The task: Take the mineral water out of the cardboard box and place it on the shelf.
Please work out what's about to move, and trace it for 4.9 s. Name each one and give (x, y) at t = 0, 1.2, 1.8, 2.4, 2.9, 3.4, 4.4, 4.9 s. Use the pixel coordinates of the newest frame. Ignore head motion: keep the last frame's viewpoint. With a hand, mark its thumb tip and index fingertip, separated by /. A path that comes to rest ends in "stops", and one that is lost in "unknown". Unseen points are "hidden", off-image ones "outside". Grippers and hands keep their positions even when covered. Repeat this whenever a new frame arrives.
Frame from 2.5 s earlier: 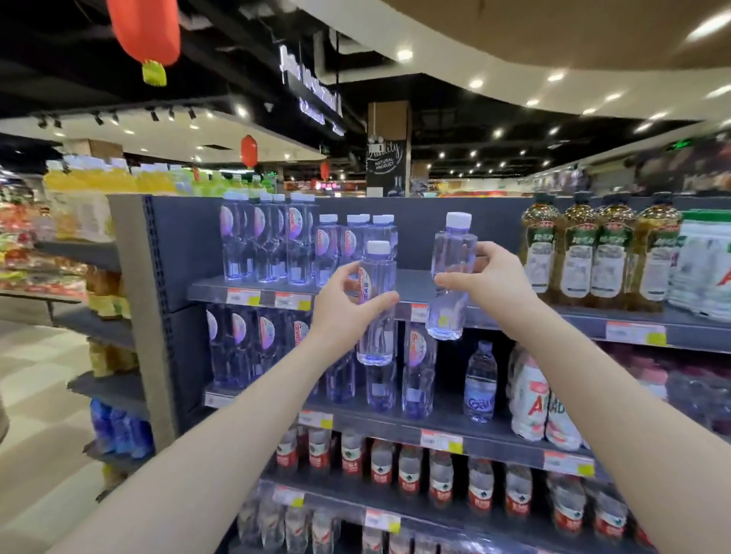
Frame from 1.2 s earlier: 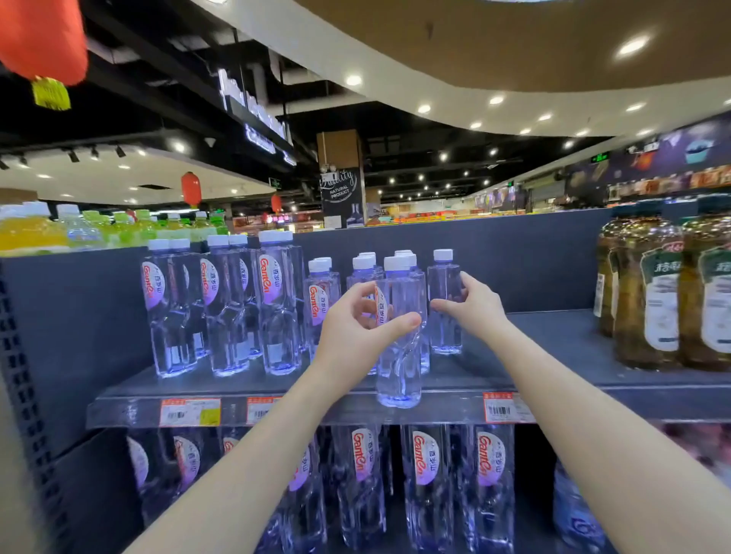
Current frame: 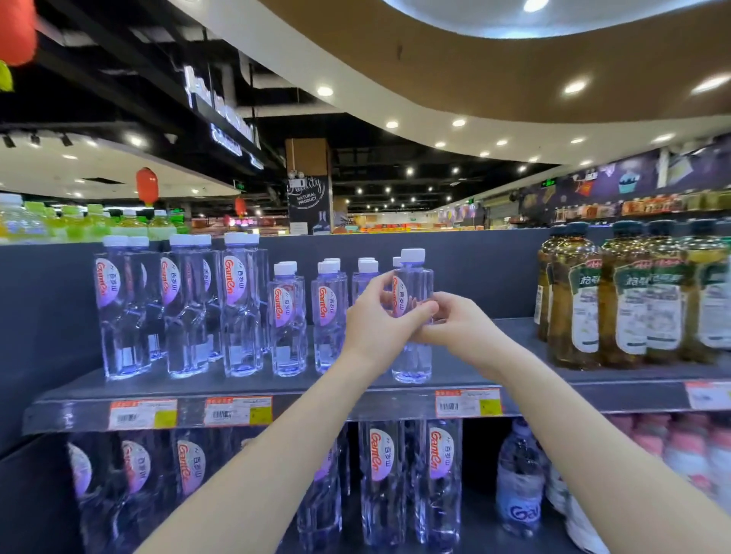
left hand: (434, 300)/(397, 268) (387, 353)/(373, 323) (406, 391)/(388, 345) outside outside outside outside outside
right hand: (402, 334)/(413, 321) (405, 325)/(404, 316) (457, 354)/(439, 321) outside unknown

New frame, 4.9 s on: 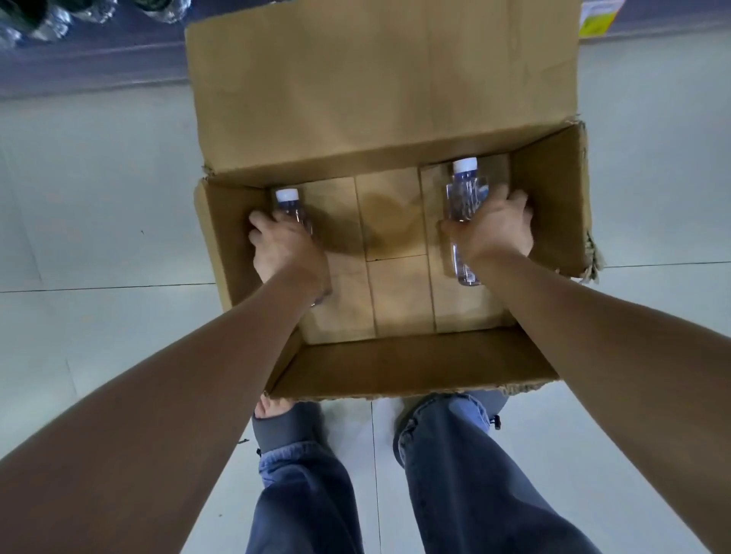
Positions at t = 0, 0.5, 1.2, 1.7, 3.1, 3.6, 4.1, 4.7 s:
small clear water bottle, white cap: (467, 222) (448, 229) hidden hidden hidden hidden hidden hidden
left hand: (307, 237)/(267, 215) (322, 235)/(284, 233) unknown
right hand: (446, 220)/(493, 201) (420, 238)/(450, 219) unknown

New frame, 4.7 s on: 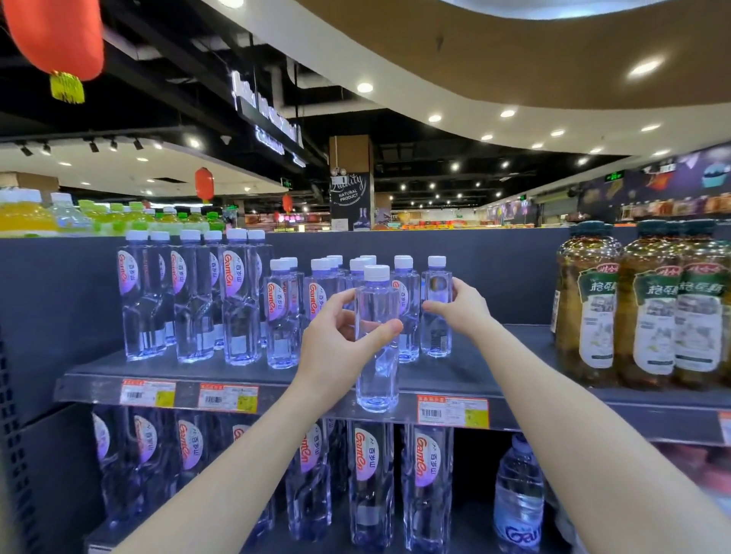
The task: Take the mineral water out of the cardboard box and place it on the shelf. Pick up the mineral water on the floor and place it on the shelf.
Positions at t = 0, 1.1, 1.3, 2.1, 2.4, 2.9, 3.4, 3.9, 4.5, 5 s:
small clear water bottle, white cap: (377, 338) (410, 322) (409, 316) (406, 317) (407, 316) (411, 309) stops
left hand: (395, 323)/(359, 290) (429, 304)/(396, 272) (424, 299)/(389, 271) (377, 346)/(361, 331) (361, 375)/(352, 347) (273, 426)/(275, 362) outside/(79, 490) outside outside outside
right hand: (422, 302)/(434, 287) (395, 343)/(426, 325) (390, 331)/(421, 317) (392, 330)/(404, 315) (399, 337)/(426, 319) (400, 437)/(397, 403) outside outside outside outside

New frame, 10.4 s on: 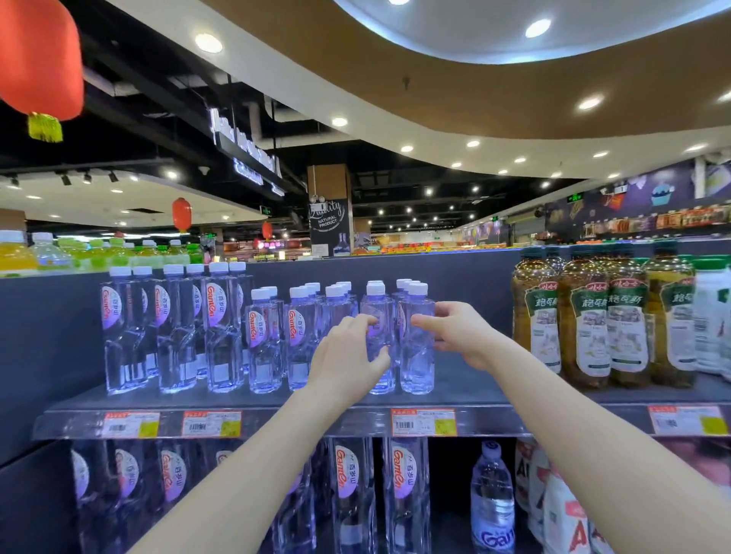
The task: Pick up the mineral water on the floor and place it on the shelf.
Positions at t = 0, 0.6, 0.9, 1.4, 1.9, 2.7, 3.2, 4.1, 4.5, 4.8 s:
left hand: (386, 343)/(374, 315) (376, 351)/(363, 329) (388, 352)/(359, 335) (387, 351)/(358, 343) (391, 350)/(359, 340) (385, 354)/(360, 340) (388, 355)/(355, 336) (318, 363)/(285, 359) (309, 359)/(286, 362) (306, 360)/(278, 365)
right hand: (412, 319)/(410, 317) (415, 315)/(407, 302) (401, 341)/(434, 325) (410, 342)/(412, 328) (413, 345)/(413, 329) (412, 343)/(410, 327) (413, 342)/(410, 326) (316, 342)/(341, 336) (324, 349)/(347, 341) (337, 355)/(347, 339)

